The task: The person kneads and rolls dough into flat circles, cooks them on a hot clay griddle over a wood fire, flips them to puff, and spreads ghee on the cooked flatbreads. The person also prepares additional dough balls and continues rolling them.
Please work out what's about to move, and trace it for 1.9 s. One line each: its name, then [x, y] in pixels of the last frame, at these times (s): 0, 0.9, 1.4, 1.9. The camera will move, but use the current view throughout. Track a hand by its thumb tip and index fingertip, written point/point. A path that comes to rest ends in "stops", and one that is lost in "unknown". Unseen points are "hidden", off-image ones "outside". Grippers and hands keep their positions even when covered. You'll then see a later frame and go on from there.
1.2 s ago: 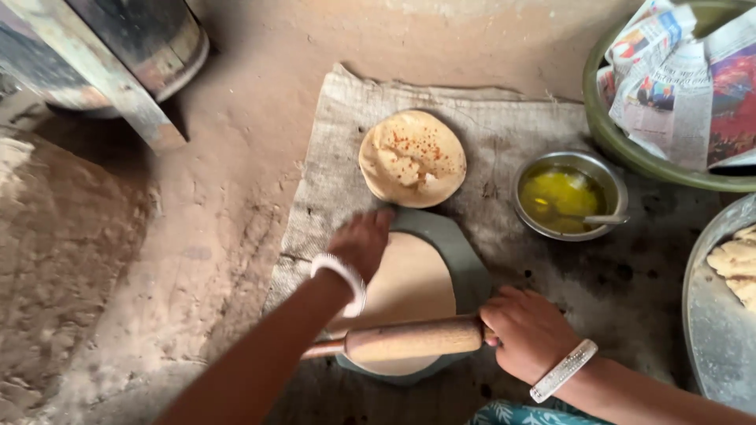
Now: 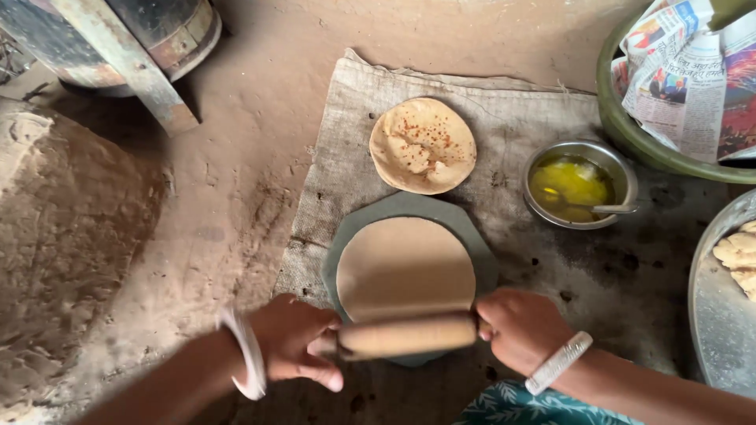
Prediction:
wooden rolling pin: [408, 335] [393, 285] [400, 291] [446, 236]
left hand: [334, 382]/[336, 335] [283, 335]/[303, 280] [311, 321]/[320, 288] [375, 233]/[378, 204]
right hand: [493, 332]/[491, 329] [473, 289]/[466, 276] [492, 297]/[482, 282] [525, 265]/[524, 246]

